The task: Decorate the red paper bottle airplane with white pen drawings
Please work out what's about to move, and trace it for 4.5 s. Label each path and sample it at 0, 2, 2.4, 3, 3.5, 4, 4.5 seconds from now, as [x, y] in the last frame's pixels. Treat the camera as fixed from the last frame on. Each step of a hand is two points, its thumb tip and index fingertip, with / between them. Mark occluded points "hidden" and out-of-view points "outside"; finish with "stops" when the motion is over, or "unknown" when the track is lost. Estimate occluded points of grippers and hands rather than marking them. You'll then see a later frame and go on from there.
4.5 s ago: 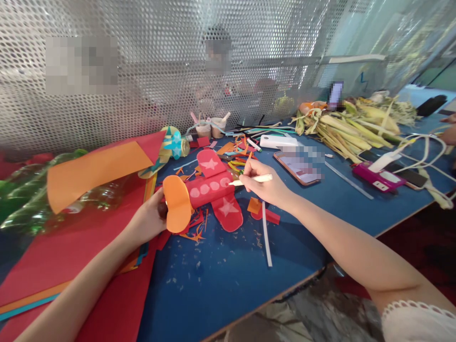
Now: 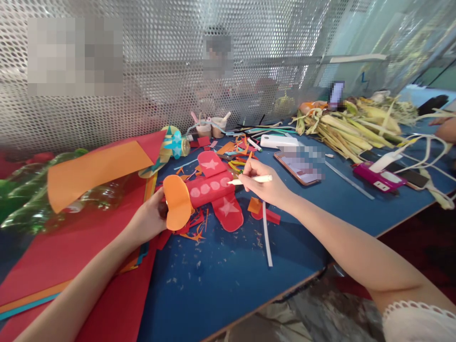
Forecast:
red paper bottle airplane with orange tail: [209, 190] hidden [208, 190] [202, 185] [199, 185] stops
white pen: [251, 180] [254, 177] [247, 183] [212, 211] [204, 199] [200, 205] [205, 202]
right hand: [240, 177]/[249, 180] [241, 170]/[250, 177] [236, 178]/[240, 185] [198, 210]/[204, 211] [190, 200]/[202, 201] [184, 208]/[196, 207] [191, 202]/[203, 204]

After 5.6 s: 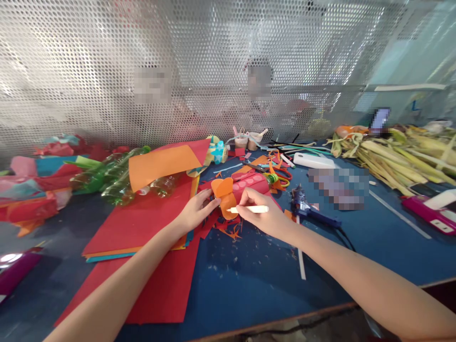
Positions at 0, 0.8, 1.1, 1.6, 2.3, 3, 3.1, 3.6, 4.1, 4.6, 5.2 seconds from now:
white pen: [249, 209] [249, 201] [249, 199] [254, 202] [251, 204] [245, 204] [245, 204] [257, 196] [254, 202] stops
right hand: [236, 208]/[248, 211] [238, 200]/[246, 203] [237, 198]/[245, 201] [241, 202]/[252, 202] [238, 203]/[249, 205] [233, 203]/[241, 204] [232, 203]/[240, 204] [244, 191]/[252, 197] [244, 200]/[250, 203] stops

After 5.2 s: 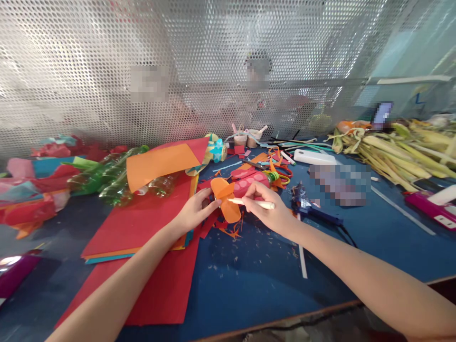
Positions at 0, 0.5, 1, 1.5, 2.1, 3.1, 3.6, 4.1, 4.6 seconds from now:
right hand: [243, 200]/[251, 204] [243, 199]/[251, 204] [243, 199]/[252, 203] [244, 199]/[252, 203] [245, 199]/[253, 203] [242, 207]/[249, 208] stops

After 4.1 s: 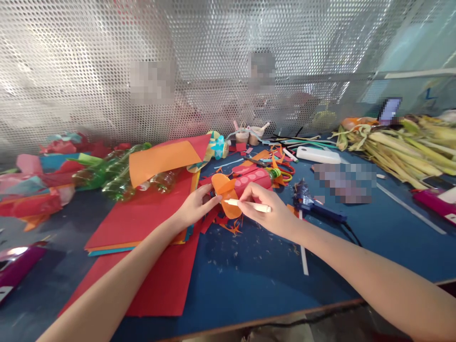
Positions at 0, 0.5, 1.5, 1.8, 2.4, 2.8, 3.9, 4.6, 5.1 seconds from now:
white pen: [249, 204] [248, 204] [250, 204] [251, 204] [251, 204] [251, 203] [251, 203] [261, 195] [254, 200]
right hand: [239, 204]/[248, 208] [239, 204]/[248, 207] [240, 203]/[250, 206] [241, 203]/[251, 206] [241, 202]/[252, 206] [241, 201]/[252, 204] [241, 200]/[251, 204] [248, 189]/[257, 195] [242, 199]/[251, 200]

